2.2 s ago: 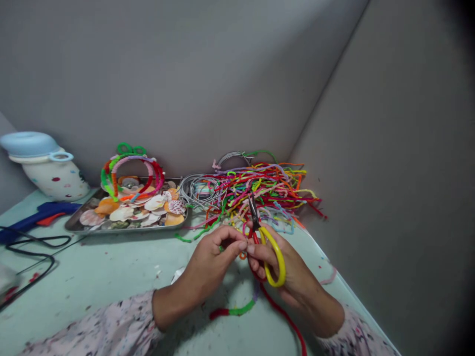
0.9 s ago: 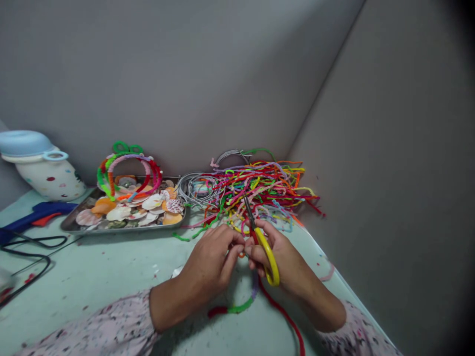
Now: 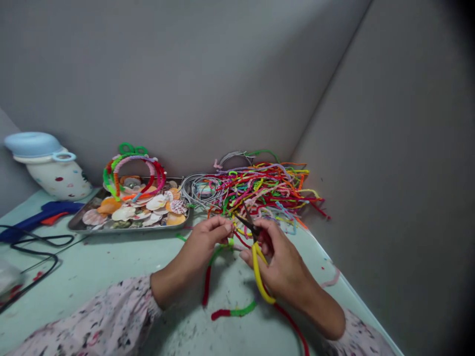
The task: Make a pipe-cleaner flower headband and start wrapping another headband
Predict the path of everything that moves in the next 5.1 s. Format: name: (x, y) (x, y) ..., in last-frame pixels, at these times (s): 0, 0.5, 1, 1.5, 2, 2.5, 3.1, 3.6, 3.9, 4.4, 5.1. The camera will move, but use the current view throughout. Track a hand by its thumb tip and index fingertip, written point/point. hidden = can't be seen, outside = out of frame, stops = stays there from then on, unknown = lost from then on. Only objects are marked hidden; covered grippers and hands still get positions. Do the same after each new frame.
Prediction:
yellow and red scissors: (258, 255) (253, 259) (253, 259) (253, 259) (252, 256) (290, 243) (306, 254) (306, 254) (306, 254) (306, 254) hidden
multicolor headband with lime flower: (232, 249) (231, 249) (232, 248) (232, 249) (232, 248) (238, 251) (235, 249) (238, 242) (240, 243) (240, 244) (242, 233)
left hand: (233, 227)/(233, 234) (234, 234)/(237, 235) (231, 236)/(237, 237) (231, 237)/(235, 238) (234, 234)/(236, 237) (235, 230)/(234, 237) (230, 226)/(230, 231) (228, 224)/(231, 229) (234, 234)/(236, 238) (235, 238)/(234, 240) (231, 227)/(235, 226)
right hand: (247, 252)/(252, 226) (244, 256)/(245, 233) (242, 259)/(243, 235) (240, 260)/(240, 238) (241, 256)/(240, 240) (289, 243)/(283, 232) (252, 246)/(251, 243) (250, 239)/(248, 238) (250, 242)/(246, 241) (251, 242)/(247, 241) (258, 232)/(256, 231)

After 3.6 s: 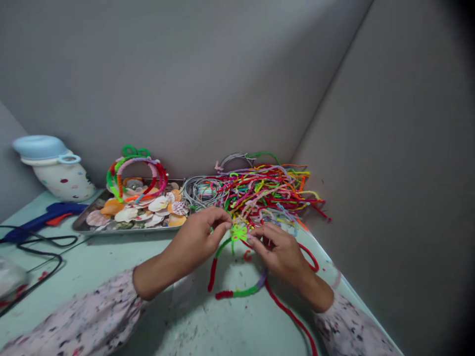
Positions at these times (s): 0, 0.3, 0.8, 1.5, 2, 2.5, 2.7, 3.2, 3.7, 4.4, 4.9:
multicolor headband with lime flower: (238, 242) (240, 244) (241, 244) (243, 233) (246, 231) (247, 233) stops
left hand: (229, 224)/(232, 230) (234, 235)/(236, 238) (235, 239)/(235, 241) (232, 228)/(236, 227) (239, 236)/(241, 231) (241, 240)/(243, 233) stops
right hand: (251, 239)/(248, 239) (251, 243)/(247, 242) (252, 243)/(247, 242) (259, 233)/(256, 232) (261, 243)/(257, 226) (258, 247)/(254, 229) (261, 245)/(259, 227) (258, 247)/(253, 230) (260, 248)/(255, 235) (260, 248)/(254, 237) (259, 251)/(251, 240)

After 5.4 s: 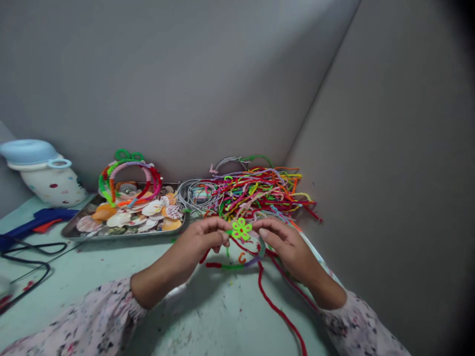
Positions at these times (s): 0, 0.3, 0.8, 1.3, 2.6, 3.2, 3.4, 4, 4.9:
multicolor headband with lime flower: (240, 234) (235, 233) (233, 236) (232, 237) (231, 238) (231, 236) (230, 238) (236, 245) (241, 249)
left hand: (229, 238)/(233, 232) (225, 228)/(231, 232) (230, 240)/(231, 242) (229, 242)/(231, 243) (226, 241)/(227, 245) (224, 224)/(224, 230) (226, 226)/(225, 233) (234, 236)/(232, 243) (238, 242)/(239, 250)
right hand: (260, 231)/(252, 229) (255, 235)/(248, 235) (252, 242)/(248, 245) (252, 243)/(247, 246) (250, 245)/(245, 248) (250, 241)/(246, 245) (249, 242)/(245, 245) (245, 240)/(242, 245) (245, 243)/(243, 252)

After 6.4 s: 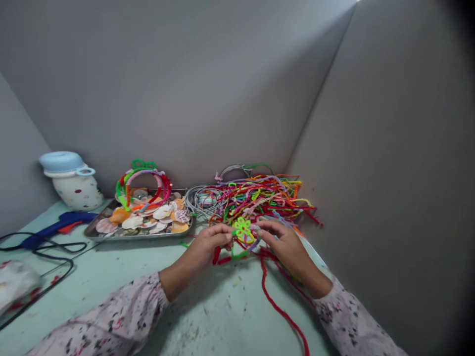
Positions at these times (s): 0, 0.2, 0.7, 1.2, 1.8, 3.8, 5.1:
multicolor headband with lime flower: (241, 233) (235, 238) (228, 238) (227, 239) (227, 237) (66, 187) (93, 182)
left hand: (233, 237)/(235, 238) (227, 240)/(229, 252) (225, 242)/(221, 254) stops
right hand: (260, 229)/(255, 225) (256, 234)/(251, 232) (253, 239)/(248, 236) (252, 241)/(247, 237) (252, 241)/(247, 238) (96, 175)/(99, 177) (125, 177)/(124, 178)

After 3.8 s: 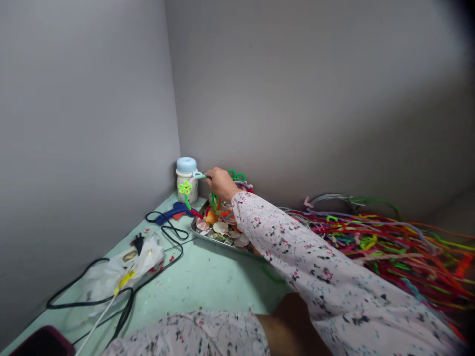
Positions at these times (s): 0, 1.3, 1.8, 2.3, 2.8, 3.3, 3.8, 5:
multicolor headband with lime flower: (189, 186) (203, 184) stops
bunch of colorful wrapped headbands: (236, 184) (236, 184) (236, 184) (240, 201) stops
right hand: (206, 179)/(206, 180) (222, 183)/(220, 183) (218, 182)/(218, 178) (241, 179)/(241, 176) (350, 263)/(341, 259) (445, 355)/(426, 343) outside/(433, 345) (339, 225)/(328, 220)

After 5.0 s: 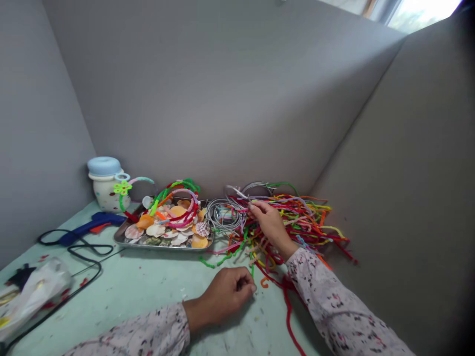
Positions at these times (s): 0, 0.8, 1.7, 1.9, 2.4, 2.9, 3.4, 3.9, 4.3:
bare gray headband: (239, 194) (230, 209) (228, 206) (242, 235) (245, 281) (257, 287) (257, 289) (250, 303) (241, 314)
left hand: (252, 288)/(254, 293) (252, 289)/(254, 294) (252, 286)/(254, 291) (252, 277)/(253, 279) (246, 260)/(246, 258) (244, 257)/(246, 261) (237, 249)/(245, 262) (236, 250)/(240, 270) (243, 257)/(245, 280)
right hand: (251, 207)/(246, 204) (241, 224)/(235, 221) (246, 225)/(243, 222) (263, 244)/(259, 246) (275, 294)/(268, 300) (288, 272)/(279, 275) (291, 270)/(280, 273) (294, 269)/(287, 265) (282, 272)/(279, 267)

